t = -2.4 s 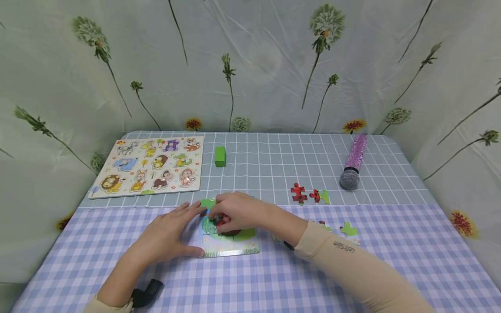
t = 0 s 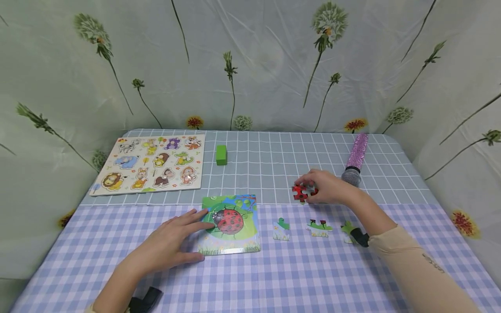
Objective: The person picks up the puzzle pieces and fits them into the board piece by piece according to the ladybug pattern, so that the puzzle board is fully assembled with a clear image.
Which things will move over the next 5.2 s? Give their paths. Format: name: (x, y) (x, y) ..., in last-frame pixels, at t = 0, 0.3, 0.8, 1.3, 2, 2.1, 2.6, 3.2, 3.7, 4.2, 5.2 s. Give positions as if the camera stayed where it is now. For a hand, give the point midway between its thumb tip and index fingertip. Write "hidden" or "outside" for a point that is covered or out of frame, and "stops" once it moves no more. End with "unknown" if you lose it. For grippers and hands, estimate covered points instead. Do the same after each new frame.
red ladybug puzzle piece with black spots: (300, 193) (300, 193) (298, 192) (284, 193) (259, 207) (255, 208) (233, 219) (229, 222) stops
right hand: (299, 194) (300, 194) (299, 193) (286, 194) (261, 208) (257, 210) (235, 222) (230, 224) stops

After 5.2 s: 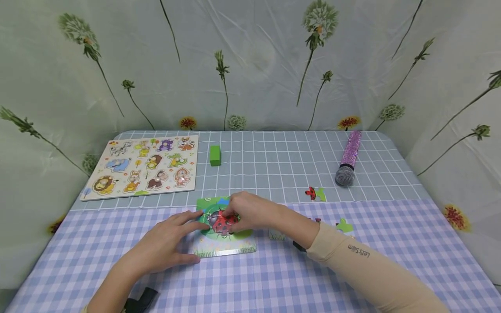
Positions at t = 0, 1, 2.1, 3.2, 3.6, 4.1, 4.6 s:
red and green puzzle piece: (315, 194) (315, 194) (315, 194) (316, 195) (316, 195) (310, 195) (298, 197)
right hand: (223, 228) (223, 227) (301, 192) (314, 198) (314, 198) (309, 198) (297, 199)

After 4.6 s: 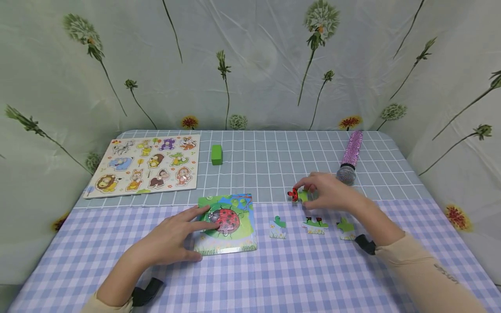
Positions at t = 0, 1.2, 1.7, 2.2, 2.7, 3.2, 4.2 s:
red and green puzzle piece: (298, 196) (261, 209) (250, 213) (243, 218) stops
right hand: (298, 198) (261, 212) (251, 217) (243, 222) (239, 223) stops

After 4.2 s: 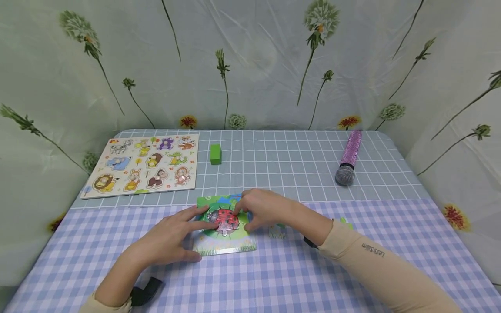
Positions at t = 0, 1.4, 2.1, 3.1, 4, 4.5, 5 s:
right hand: (238, 224) (237, 225) (238, 225) (258, 221) (277, 234) stops

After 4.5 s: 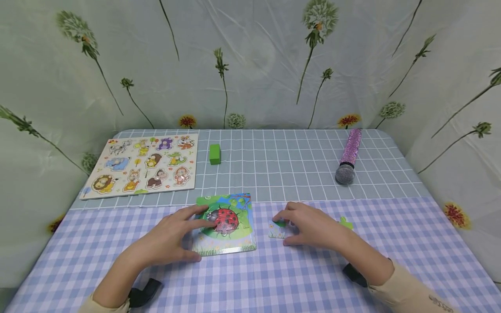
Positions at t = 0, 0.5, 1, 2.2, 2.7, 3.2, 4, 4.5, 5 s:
pale corner puzzle piece with dark green leaf: (277, 229) (277, 229) (277, 229) (277, 228) (276, 227) (264, 227) (240, 229) (226, 234) (215, 238)
left hand: (207, 244) (207, 243) (198, 235) stops
right hand: (277, 234) (277, 233) (277, 233) (278, 230) (276, 230) (264, 232) (240, 233) (226, 239) (215, 242)

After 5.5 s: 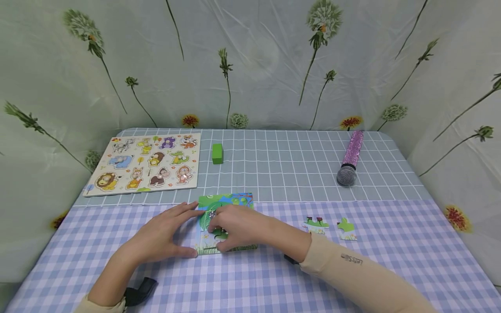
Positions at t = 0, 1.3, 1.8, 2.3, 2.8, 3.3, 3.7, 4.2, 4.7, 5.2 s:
right hand: (211, 242) (209, 243) (209, 244) (208, 244) (208, 242) (238, 231) (274, 223) (304, 228) (309, 229) (309, 228)

